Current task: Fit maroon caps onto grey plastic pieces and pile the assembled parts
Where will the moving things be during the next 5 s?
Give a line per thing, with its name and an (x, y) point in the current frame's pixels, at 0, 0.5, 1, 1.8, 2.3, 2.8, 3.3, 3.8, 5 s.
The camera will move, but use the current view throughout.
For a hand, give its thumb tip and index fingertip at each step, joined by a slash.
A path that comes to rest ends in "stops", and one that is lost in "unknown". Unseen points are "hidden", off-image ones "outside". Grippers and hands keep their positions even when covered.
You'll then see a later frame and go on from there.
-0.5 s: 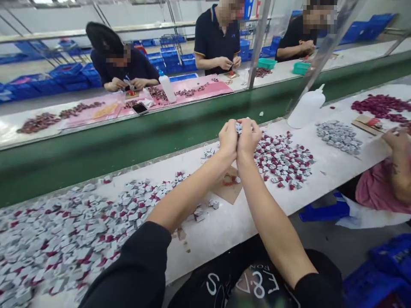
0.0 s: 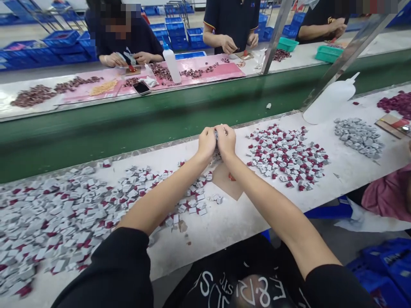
handful of grey plastic pieces: (216, 135) (213, 146) (217, 147) hidden hidden hidden hidden hidden hidden
grey piece with maroon cap: (268, 106) (268, 106) (251, 105) hidden hidden hidden hidden hidden hidden
left hand: (211, 130)/(216, 132) (205, 135)/(210, 132) (197, 139)/(196, 138) unknown
right hand: (217, 127)/(211, 131) (220, 139)/(214, 140) (251, 111)/(247, 108) (367, 200)/(375, 203) outside outside outside outside unknown

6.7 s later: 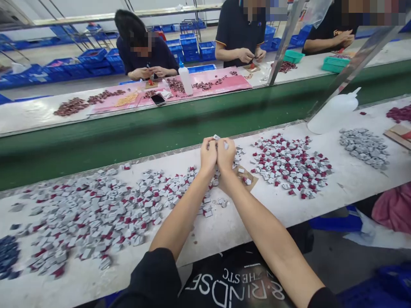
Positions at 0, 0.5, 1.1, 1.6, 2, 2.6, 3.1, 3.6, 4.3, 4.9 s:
handful of grey plastic pieces: (217, 142) (213, 149) (215, 153) (219, 151) stops
grey plastic piece: hidden hidden hidden hidden hidden (254, 153) (229, 157) (241, 163) (229, 170) (232, 168)
grey piece with maroon cap: hidden hidden hidden hidden hidden hidden (252, 137) (248, 161) (243, 171) (244, 171)
left hand: (213, 141)/(216, 139) (213, 142)/(211, 143) (204, 155)/(209, 145) (201, 145)/(203, 144) (200, 146)/(199, 149) (250, 162)/(254, 158) (232, 163)/(232, 166) (249, 168)/(252, 170) (236, 176)/(234, 172) (239, 176)/(231, 173)
right hand: (220, 140)/(218, 143) (214, 147)/(212, 146) (228, 149)/(218, 141) (210, 139)/(206, 138) (222, 134)/(220, 136) (257, 150)/(256, 158) (248, 137)/(248, 140) (251, 168)/(251, 167) (249, 176)/(246, 178) (249, 177)/(245, 178)

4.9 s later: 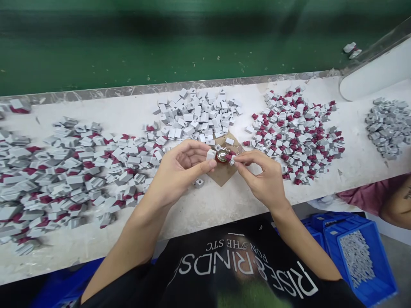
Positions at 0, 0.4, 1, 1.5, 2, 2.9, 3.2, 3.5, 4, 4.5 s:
grey plastic piece: (211, 155) (214, 142) (251, 125) (263, 121) (245, 99) (197, 51) (182, 49) stops
grey piece with maroon cap: (232, 159) (244, 147) (267, 128) (277, 124) (258, 97) (202, 46) (188, 44) stops
grey plastic piece: hidden hidden hidden hidden hidden hidden hidden hidden (212, 142) (203, 158)
grey piece with maroon cap: hidden hidden hidden hidden hidden (289, 95) (286, 116) (279, 143) (268, 154) (242, 151)
left hand: (223, 162)/(211, 154) (223, 150)/(218, 146) (254, 138)/(249, 134) (256, 143)/(252, 142) (244, 117)/(241, 119) (200, 70)/(194, 59) (198, 109)/(201, 101) (195, 149)/(202, 140) (211, 145)/(214, 145) (208, 160)/(205, 157)
right hand: (237, 162)/(232, 163) (247, 151)/(247, 149) (264, 136)/(264, 135) (255, 139)/(254, 141) (263, 108)/(259, 105) (284, 92)/(279, 93) (286, 116)/(278, 115) (282, 141)/(282, 142) (263, 159)/(266, 150) (247, 149)/(242, 144)

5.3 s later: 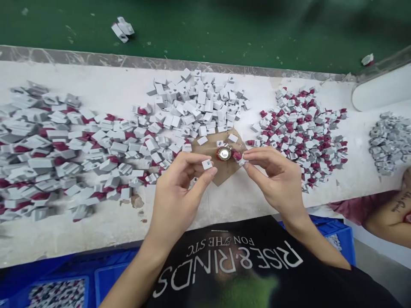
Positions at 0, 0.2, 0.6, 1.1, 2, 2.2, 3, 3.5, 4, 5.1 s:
grey plastic piece: (207, 164) (204, 166) (209, 155) (221, 124) hidden (290, 113) (246, 31) (223, 17) outside outside
grey piece with maroon cap: (240, 158) (227, 160) (229, 147) hidden hidden hidden (252, 31) (230, 14) outside outside
grey piece with maroon cap: (367, 60) (367, 60) (367, 60) (367, 60) (367, 60) (367, 60) (367, 60) (367, 60) outside (240, 141)
left hand: (218, 168)/(211, 163) (214, 170)/(213, 162) (220, 164)/(216, 157) (229, 147)/(226, 142) (252, 153)/(248, 148) (253, 145)/(253, 145) (229, 58)/(230, 54) (214, 52)/(210, 45) (209, 86)/(215, 89) (217, 101)/(219, 99)
right hand: (244, 163)/(243, 159) (242, 161)/(234, 159) (239, 158)/(231, 158) (252, 148)/(253, 143) (248, 154)/(251, 152) (259, 141)/(257, 139) (266, 107)/(261, 110) (287, 75)/(281, 73) (279, 52)/(280, 46) (242, 152)/(239, 152)

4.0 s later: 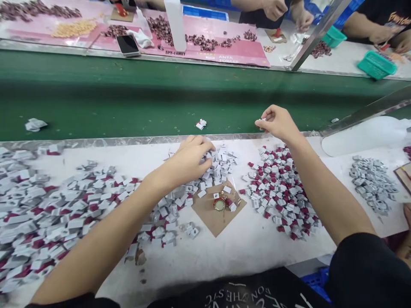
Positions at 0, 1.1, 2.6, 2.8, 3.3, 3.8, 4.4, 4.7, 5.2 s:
grey plastic piece: hidden (205, 190) (232, 210) (237, 205) (222, 145) (203, 119) (191, 124) stops
grey piece with maroon cap: (262, 122) (222, 219) (239, 205) (241, 205) (228, 144) (208, 118) (195, 122) stops
grey piece with maroon cap: (335, 121) (335, 121) (335, 121) (335, 121) (335, 121) (279, 120) (256, 181) (254, 184) (249, 198)
left hand: (209, 157)/(213, 154) (213, 173)/(215, 169) (245, 194)/(239, 187) (244, 198)/(239, 193) (222, 147)/(219, 144) (202, 125)/(200, 121) (217, 160)/(223, 160) (216, 159)/(219, 159) (231, 177)/(228, 171)
right hand: (257, 126)/(258, 121) (235, 207)/(232, 207) (249, 191)/(246, 188) (244, 193)/(242, 190) (268, 136)/(264, 129) (277, 124)/(275, 121) (257, 184)/(257, 178) (259, 184)/(257, 180) (255, 194)/(248, 194)

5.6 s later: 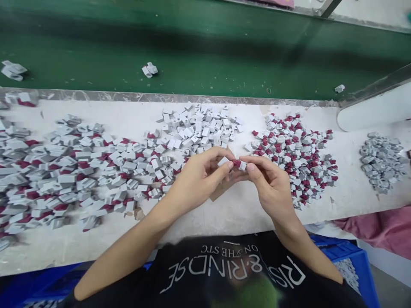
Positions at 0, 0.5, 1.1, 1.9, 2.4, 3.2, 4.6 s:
grey plastic piece: (223, 162) (199, 163) (206, 163) (232, 140) (236, 142) (209, 71) (167, 71)
grey piece with maroon cap: (240, 164) (228, 173) (224, 173) (253, 143) (249, 144) (215, 71) (172, 67)
grey piece with maroon cap: (340, 88) (340, 88) (340, 88) (340, 88) (340, 88) (282, 83) (240, 166)
left hand: (235, 164)/(238, 164) (209, 167)/(211, 158) (215, 168)/(212, 162) (238, 150)/(235, 143) (244, 152)/(242, 147) (213, 86)/(210, 80) (211, 155)/(216, 154)
right hand: (245, 162)/(239, 160) (237, 173)/(232, 171) (232, 174)/(225, 175) (256, 146)/(257, 143) (251, 148)/(252, 145) (281, 86)/(281, 77) (241, 170)/(240, 165)

